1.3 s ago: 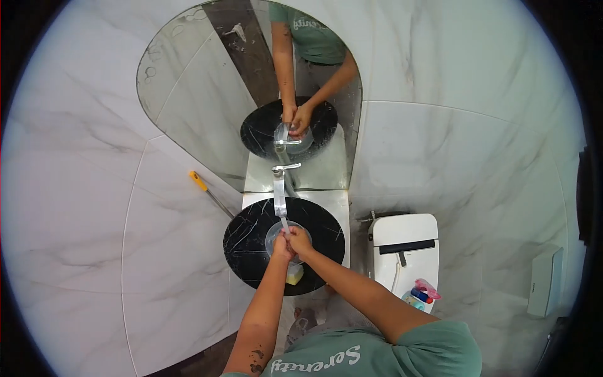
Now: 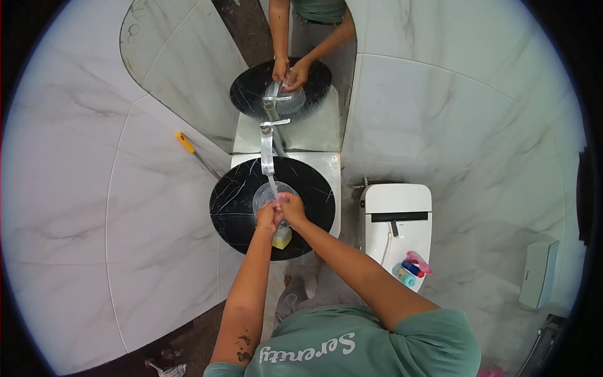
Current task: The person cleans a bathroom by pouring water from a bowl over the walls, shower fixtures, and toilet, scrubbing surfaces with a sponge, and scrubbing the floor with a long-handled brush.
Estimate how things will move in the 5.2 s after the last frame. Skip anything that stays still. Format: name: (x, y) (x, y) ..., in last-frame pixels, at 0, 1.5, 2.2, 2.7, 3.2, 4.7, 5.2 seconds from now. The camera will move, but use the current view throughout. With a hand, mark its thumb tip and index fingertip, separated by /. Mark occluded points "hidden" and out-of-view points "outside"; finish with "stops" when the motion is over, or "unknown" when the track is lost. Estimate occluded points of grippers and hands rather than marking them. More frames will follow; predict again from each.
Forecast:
clear plastic bowl: (276, 202) (275, 205) (261, 208) (139, 263) (136, 193) (132, 331) (139, 334)
left hand: (275, 201)/(277, 198) (261, 214)/(259, 207) (217, 241)/(209, 234) (163, 236)/(157, 221) (173, 292)/(167, 282) (190, 306)/(181, 300) (190, 304)/(182, 297)
right hand: (279, 202)/(275, 197) (287, 218)/(281, 213) (289, 230)/(286, 231) (164, 261)/(162, 260) (148, 198)/(145, 194) (137, 339)/(133, 336) (139, 334)/(137, 329)

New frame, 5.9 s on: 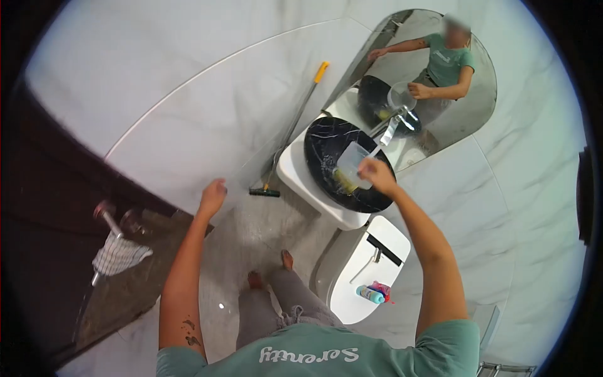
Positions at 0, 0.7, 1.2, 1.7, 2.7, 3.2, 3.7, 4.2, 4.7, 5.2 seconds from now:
clear plastic bowl: (357, 165) (339, 163) (348, 168) stops
yellow sponge: (345, 180) (343, 175) (355, 168) (342, 169) stops
left hand: (226, 187)/(225, 180) (324, 162)/(321, 149) (334, 162)/(337, 150) (323, 127)/(325, 115) (295, 124)/(298, 117) (301, 124)/(304, 118) (313, 131)/(318, 125) (348, 149)/(355, 144) (393, 239)/(399, 240) (378, 302)/(389, 291)
right hand: (361, 171)/(361, 170) (352, 185)/(361, 178) (363, 169)/(369, 173) (408, 124)/(414, 114) (404, 121)/(405, 122) (403, 121)/(403, 122) (401, 127)/(405, 123) (396, 237)/(410, 235) (382, 309)/(392, 309) (387, 298)/(396, 288)

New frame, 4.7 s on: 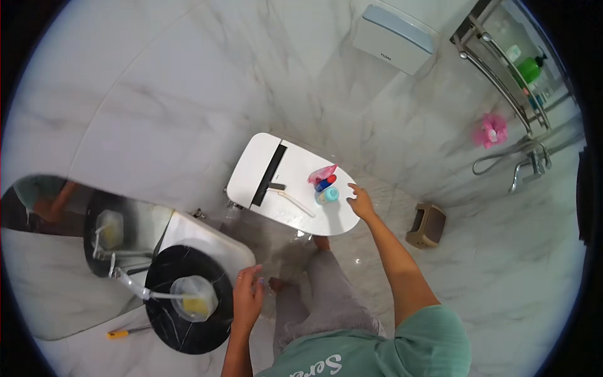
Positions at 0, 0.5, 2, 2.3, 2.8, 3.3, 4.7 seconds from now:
teal-capped bottle: (328, 196) (328, 196) (144, 249) (141, 255) stops
blue bottle and pink pouch: (323, 179) (323, 181) (169, 239) (162, 238) (166, 235) stops
white-handled scrub brush: (291, 199) (291, 199) (291, 199) (291, 199) (291, 199) (279, 192) hidden
chrome faucet lever: (113, 265) (113, 265) (113, 265) (113, 265) (113, 265) (113, 265) (110, 281)
left hand: (259, 282)/(259, 269) (340, 204)/(324, 186) (145, 253)/(130, 253) (146, 259)/(123, 257) (188, 261)/(168, 246) (277, 266)/(266, 253) (123, 284)/(116, 273)
right hand: (350, 200)/(350, 184) (333, 182)/(319, 171) (166, 238)/(155, 239) (159, 235)/(140, 230) (247, 205)/(244, 189) (294, 213)/(294, 206) (192, 294)/(181, 289)

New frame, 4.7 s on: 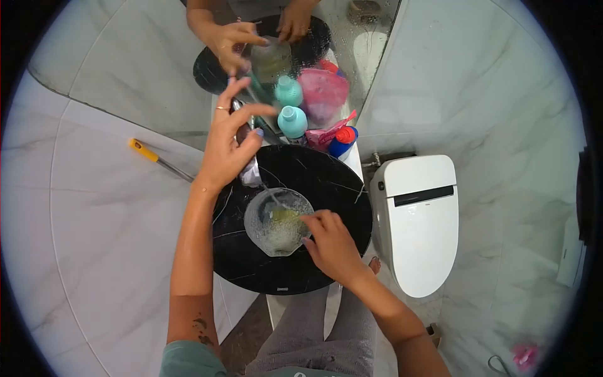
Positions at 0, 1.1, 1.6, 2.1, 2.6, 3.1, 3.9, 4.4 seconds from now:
clear plastic bowl: (279, 221) (276, 223) (277, 253) (413, 298) (433, 289) (440, 336) (474, 261) (502, 207)
yellow sponge: (287, 220) (329, 179) (297, 216) stops
white toilet lid: (426, 245) (426, 245) (426, 245) (426, 245) (426, 245) (455, 272) (457, 165) (456, 174)
chrome faucet lever: (237, 106) (246, 119) stops
left hand: (255, 133)/(265, 111) (250, 243)/(259, 235) (235, 275)/(246, 265) (386, 280)/(381, 280) (417, 285)/(428, 285) (434, 309)/(441, 309) (444, 188)/(461, 193) (451, 166)/(470, 158)
right hand: (314, 235)/(309, 218) (330, 195)/(346, 174) (311, 268)/(320, 233) (434, 327)/(444, 296) (435, 311)/(442, 297) (438, 355)/(440, 344) (485, 283)/(482, 268) (510, 231)/(502, 223)

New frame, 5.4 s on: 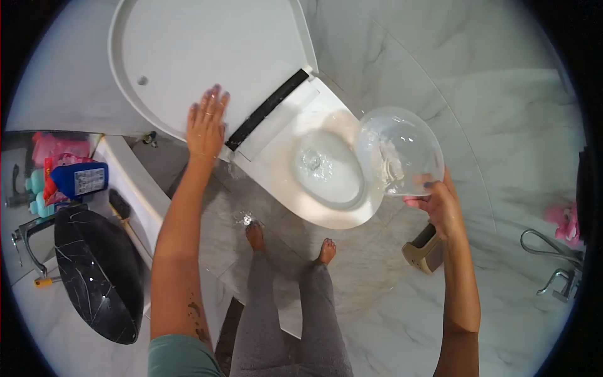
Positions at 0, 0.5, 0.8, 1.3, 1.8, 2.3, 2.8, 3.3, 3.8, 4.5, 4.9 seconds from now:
clear plastic bowl: (399, 153) (350, 113) (359, 140) (430, 266) (410, 210) (330, 145) (388, 244) (414, 293) (371, 183) (389, 169) (124, 346)
white toilet seat: (320, 162) (320, 162) (320, 162) (344, 173) (268, 74) (254, 70) (280, 84) (332, 168) (324, 171) stops
left hand: (221, 124)/(228, 97) (293, 120)/(293, 94) (310, 197)/(309, 174) (340, 235)/(348, 215) (179, 109)/(179, 100) (174, 100)/(174, 96) (225, 103)/(221, 89) (363, 238)/(361, 214) (322, 148)/(326, 152) (228, 150)/(231, 144) (70, 345)/(54, 335)
right hand: (429, 182)/(429, 153) (375, 140)/(379, 129) (381, 170)/(381, 152) (441, 292)/(446, 272) (425, 236)/(431, 220) (356, 172)/(366, 155) (401, 274)/(407, 254) (429, 320)/(434, 297) (379, 218)/(412, 179) (401, 197)/(397, 186) (157, 375)/(126, 328)

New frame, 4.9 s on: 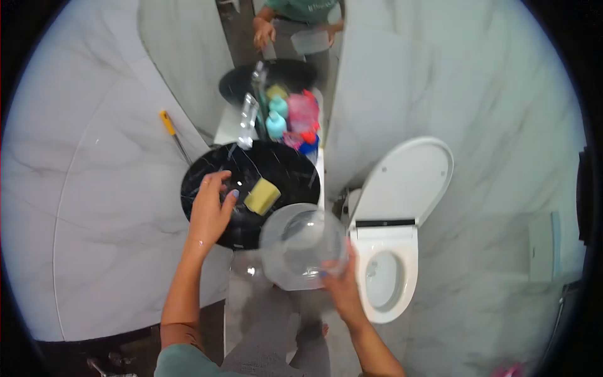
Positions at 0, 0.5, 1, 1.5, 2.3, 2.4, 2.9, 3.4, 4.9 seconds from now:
clear plastic bowl: (303, 246) (228, 179) (243, 181) (228, 159) (238, 167) (239, 170) (244, 174) (244, 190) (251, 202)
yellow sponge: (263, 196) (259, 195) (255, 222) (246, 204) (246, 204) (246, 204) (247, 213) (277, 173) (281, 183)
chrome faucet lever: (248, 109) (248, 109) (248, 109) (250, 103) (266, 96) stops
left hand: (238, 195)/(236, 174) (221, 177)/(216, 156) (223, 178)/(223, 169) (243, 111)/(249, 89) (268, 92)/(254, 90) (247, 101)/(235, 97) (228, 186)/(233, 180) (228, 200)/(234, 197) (253, 189)/(254, 187)
right hand: (323, 274)/(347, 243) (265, 195)/(273, 180) (265, 229)/(273, 221) (265, 235)/(265, 222) (264, 195)/(277, 183) (266, 193)/(276, 184) (257, 229)/(269, 215) (286, 200)/(294, 178) (364, 358)/(366, 356)

